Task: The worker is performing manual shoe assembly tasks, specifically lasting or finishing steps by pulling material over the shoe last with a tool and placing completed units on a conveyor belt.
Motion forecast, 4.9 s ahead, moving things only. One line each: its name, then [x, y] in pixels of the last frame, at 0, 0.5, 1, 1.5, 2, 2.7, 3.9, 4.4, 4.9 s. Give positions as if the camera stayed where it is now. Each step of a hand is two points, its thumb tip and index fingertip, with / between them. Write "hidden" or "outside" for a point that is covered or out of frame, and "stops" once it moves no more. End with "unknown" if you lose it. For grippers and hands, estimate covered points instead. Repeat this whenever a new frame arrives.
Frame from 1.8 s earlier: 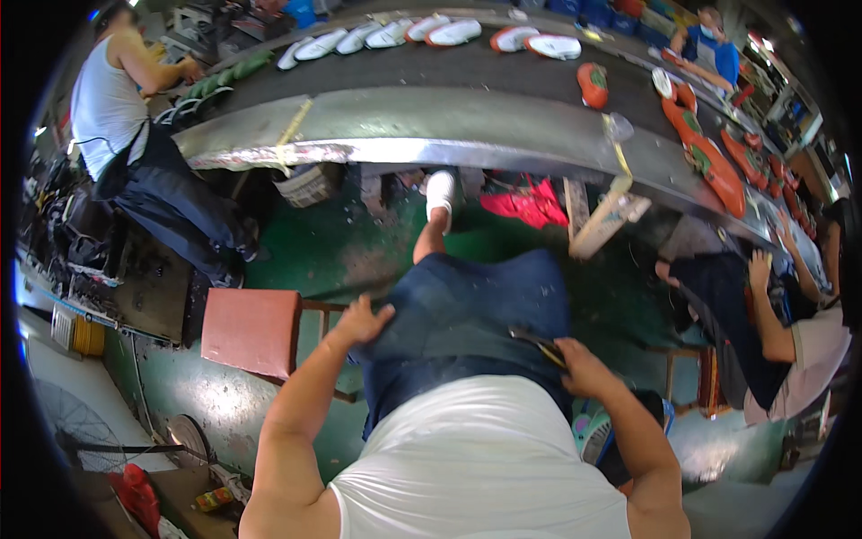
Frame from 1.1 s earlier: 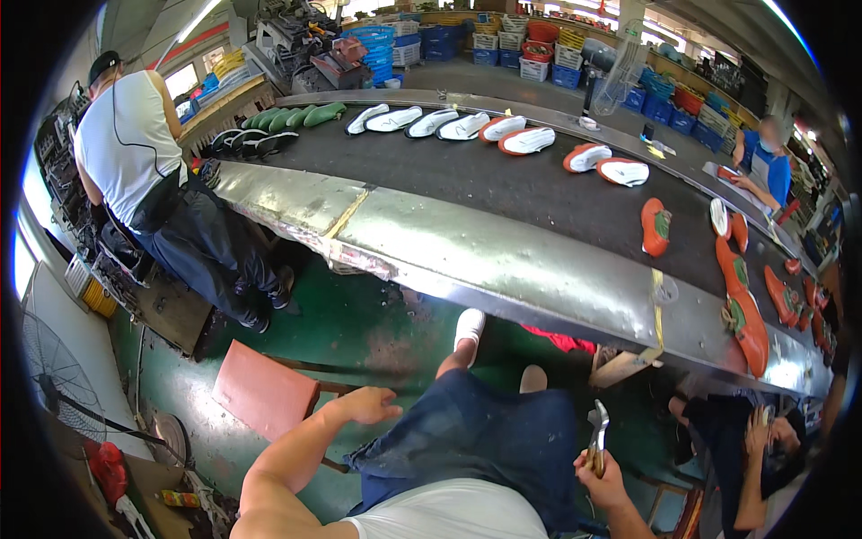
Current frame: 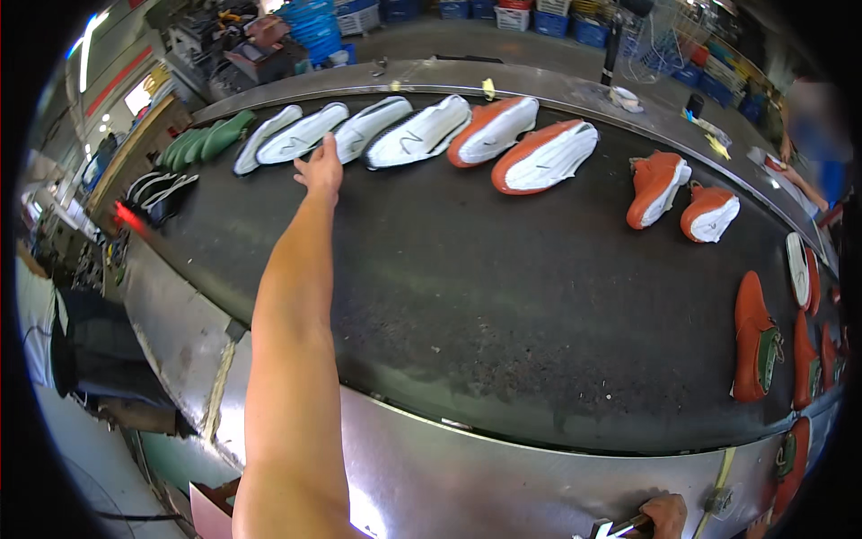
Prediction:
metal lasting pliers: [620, 527] [603, 529] [607, 517] outside outside outside outside outside outside
black shoe on green last: [418, 135] [424, 140] [332, 513] [376, 493] outside outside outside outside outside
black shoe on green last: [369, 128] [385, 127] [305, 380] stops
left hand: [327, 134]/[325, 143] [408, 162]/[376, 163] [307, 492]/[281, 451] [437, 455]/[405, 376] outside outside outside outside outside
right hand: [626, 528]/[642, 507] [611, 528]/[631, 503] [608, 530]/[636, 517] outside outside outside outside outside outside

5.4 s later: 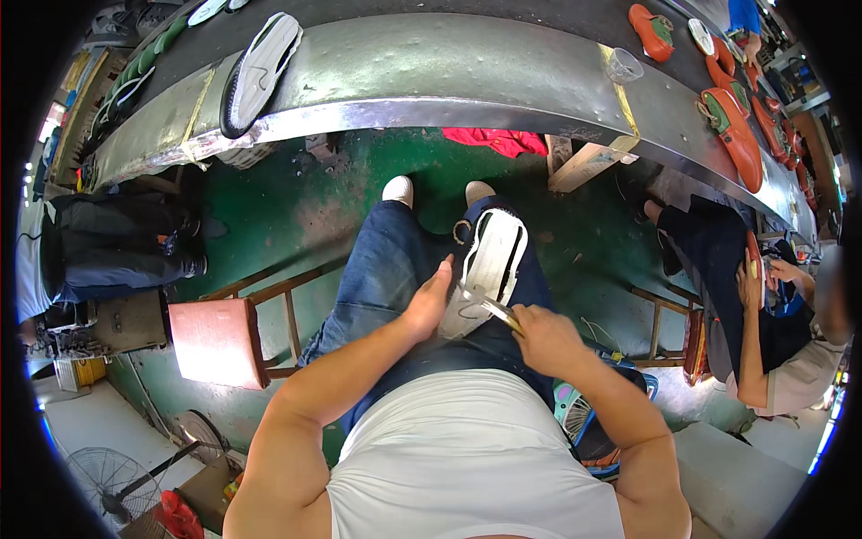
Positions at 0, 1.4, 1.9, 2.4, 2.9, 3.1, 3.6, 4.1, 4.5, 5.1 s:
metal lasting pliers: [494, 309] [531, 298] [546, 294] [509, 285] [491, 293] [500, 275] [510, 284] [499, 247] [502, 272] [481, 312]
black shoe on green last: [485, 272] [487, 259] [461, 284] [480, 280] [469, 276] stops
left hand: [450, 268]/[461, 265] [452, 316]/[453, 254] [489, 233]/[476, 218] [469, 282]/[463, 284] [467, 257]/[464, 238] [471, 261]/[461, 236] [468, 271]/[476, 242] [471, 270]/[447, 236] [472, 274]/[456, 241] [477, 272]/[474, 255]
right hand: [524, 340]/[522, 312] [533, 326]/[531, 313] [540, 326]/[543, 314] [525, 319]/[527, 307] [498, 320]/[499, 306] [510, 295]/[515, 273] [520, 307]/[511, 313] [509, 265]/[516, 285] [513, 299]/[519, 306] [513, 337]/[512, 319]

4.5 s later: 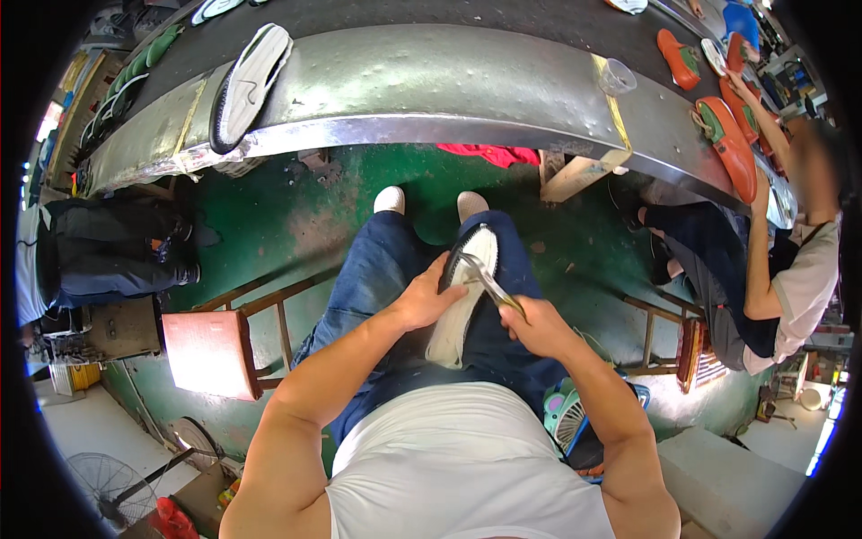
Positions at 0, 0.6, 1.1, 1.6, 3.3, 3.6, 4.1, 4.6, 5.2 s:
metal lasting pliers: [492, 286] [471, 325] [464, 329] [486, 349] [505, 284] [508, 288] [475, 314] [455, 304] [454, 286]
black shoe on green last: [459, 296] [458, 294] [455, 294] [468, 292] outside stops
black shoe on green last: [250, 88] [250, 88] [250, 88] [250, 88] [233, 113] [266, 161] [410, 299] [409, 304] [417, 302]
left hand: [462, 288]/[446, 254] [466, 285]/[464, 268] [464, 283]/[461, 268] [457, 315]/[445, 276] [279, 37]/[270, 27] [257, 86]/[271, 60] [399, 259]/[404, 221] [401, 265]/[403, 225] [412, 271]/[408, 225]
right hand: [502, 312]/[509, 319] [503, 351]/[502, 332] [494, 351]/[492, 333] [515, 372]/[509, 356] [514, 301]/[498, 309] [513, 303]/[499, 311] [483, 352]/[479, 337] [456, 343]/[439, 335] [467, 330]/[466, 312]

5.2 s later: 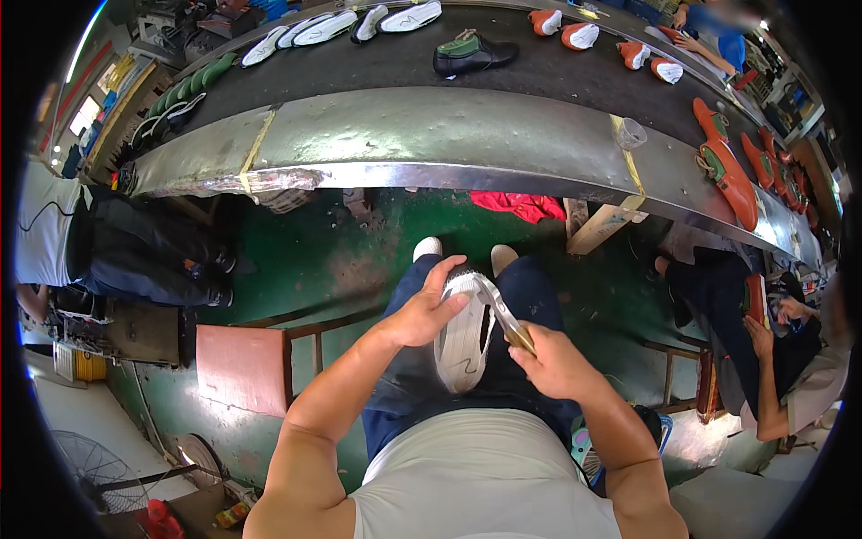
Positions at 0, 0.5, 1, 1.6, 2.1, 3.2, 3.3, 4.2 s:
metal lasting pliers: [501, 311] [504, 318] [493, 323] [508, 301] [512, 305] [501, 356] [512, 355] [521, 298]
black shoe on green last: [463, 330] [463, 330] [461, 333] [456, 328] [477, 327] [504, 325] [505, 325] [496, 343]
left hand: [465, 299]/[461, 261] [463, 288]/[462, 258] [460, 294]/[463, 268] [450, 293]/[447, 259] [452, 339]/[457, 299] [489, 365]/[479, 315] [490, 365]/[479, 315] [453, 352]/[466, 321]
right hand: [512, 348]/[511, 335] [508, 346]/[499, 348] [513, 355]/[518, 340] [496, 334]/[506, 328] [494, 345]/[502, 334] [520, 386]/[518, 376] [531, 385]/[526, 370] [551, 287]/[541, 269]

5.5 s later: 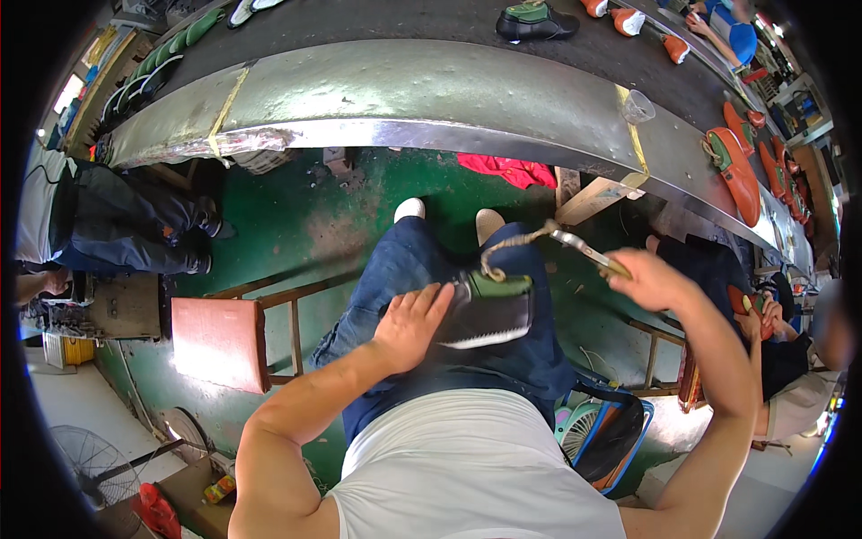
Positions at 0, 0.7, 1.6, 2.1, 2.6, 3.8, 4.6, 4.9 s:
metal lasting pliers: [587, 251] [503, 331] [508, 294] [531, 287] [515, 280] [514, 295] [527, 314] [516, 302]
black shoe on green last: [474, 313] [492, 299] [487, 292] [488, 294] [490, 295] [490, 273] [482, 305] [484, 308]
left hand: [431, 330]/[446, 289] [476, 341]/[459, 288] [456, 281]/[458, 275] [477, 297]/[486, 265] [476, 313]/[475, 275] [454, 314]/[458, 256] [465, 273]/[478, 288] [471, 284]/[468, 279]
right hand: [612, 278]/[605, 271] [530, 350]/[523, 333] [527, 331]/[530, 297] [533, 315]/[534, 309] [523, 306]/[530, 307] [515, 316]/[510, 325] [535, 344]/[534, 318] [531, 328]/[541, 325]

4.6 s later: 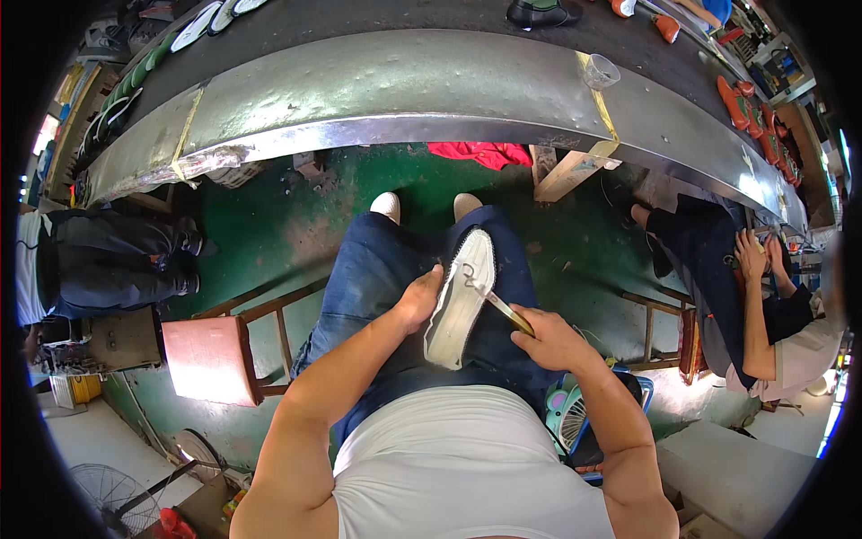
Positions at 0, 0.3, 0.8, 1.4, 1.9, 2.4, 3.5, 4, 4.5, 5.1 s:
metal lasting pliers: [501, 305] [488, 293] [488, 308] [497, 250] [516, 313] [497, 344] [520, 324] [495, 358] stops
black shoe on green last: [459, 298] [461, 302] [457, 298] [467, 299] [462, 300] [473, 303] [452, 268] [432, 163] [442, 172] [439, 169]
left hand: [438, 268]/[454, 281] [443, 279]/[443, 273] [462, 271]/[452, 264] [482, 278]/[456, 266] [479, 281]/[450, 269] [477, 306]/[457, 264] [432, 302]/[432, 264] [388, 153]/[453, 153] [409, 177]/[459, 176] [436, 237]/[444, 167]
right hand: [513, 335]/[511, 307] [506, 319]/[518, 314] [489, 336]/[480, 334] [511, 271]/[517, 287] [529, 344]/[526, 343] [518, 364]/[521, 355] [527, 336]/[517, 352] [514, 346]/[521, 322] [441, 275]/[489, 180] [480, 236]/[479, 183]

